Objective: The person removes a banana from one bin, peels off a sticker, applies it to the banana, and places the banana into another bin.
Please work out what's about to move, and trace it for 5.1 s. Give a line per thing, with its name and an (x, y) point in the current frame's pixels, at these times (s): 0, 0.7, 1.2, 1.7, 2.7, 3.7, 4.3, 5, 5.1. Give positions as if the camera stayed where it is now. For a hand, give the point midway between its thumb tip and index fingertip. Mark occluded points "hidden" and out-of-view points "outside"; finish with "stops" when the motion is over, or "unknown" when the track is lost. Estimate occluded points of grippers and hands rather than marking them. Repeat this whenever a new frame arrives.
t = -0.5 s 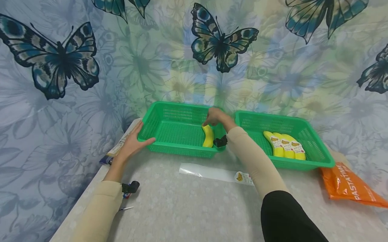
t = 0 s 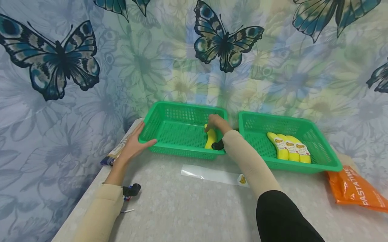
yellow banana: (212, 137) (209, 138) (208, 138) (209, 135) (224, 128) (244, 195) (245, 213) stops
right hand: (202, 126) (202, 131) (202, 132) (203, 127) (218, 117) (235, 180) (238, 197) (239, 200) (239, 201)

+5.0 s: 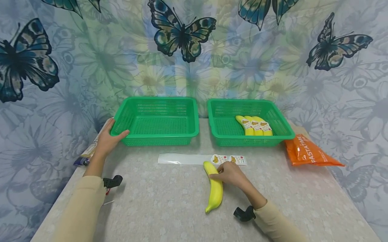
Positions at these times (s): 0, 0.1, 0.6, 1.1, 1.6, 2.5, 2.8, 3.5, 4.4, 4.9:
right hand: (210, 178) (210, 179) (211, 179) (210, 179) (209, 178) (209, 177) (209, 178) (213, 161) (209, 157) (209, 157)

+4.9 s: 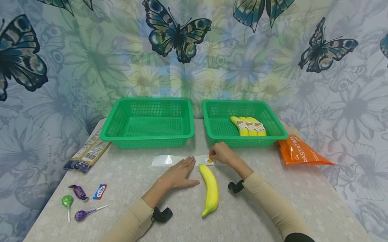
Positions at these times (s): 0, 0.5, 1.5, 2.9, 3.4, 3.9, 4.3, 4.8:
white sticker with banana picture: (212, 161) (213, 161) (218, 163) (215, 177) (211, 183) stops
left hand: (192, 171) (192, 170) (192, 169) (201, 180) (201, 180) unknown
right hand: (205, 158) (207, 158) (212, 157) (211, 170) (209, 176) stops

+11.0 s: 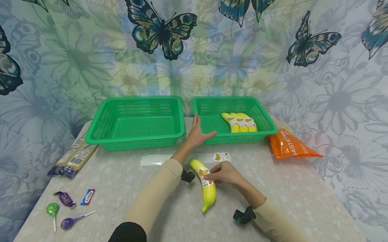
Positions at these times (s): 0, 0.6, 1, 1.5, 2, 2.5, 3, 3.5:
yellow banana: (208, 185) (226, 167) (229, 134) (225, 113) (222, 118) (223, 124) stops
white sticker with banana picture: (206, 177) (223, 161) (226, 129) (223, 109) (221, 114) (221, 121) stops
right hand: (201, 176) (218, 157) (221, 128) (219, 109) (216, 114) (218, 121) stops

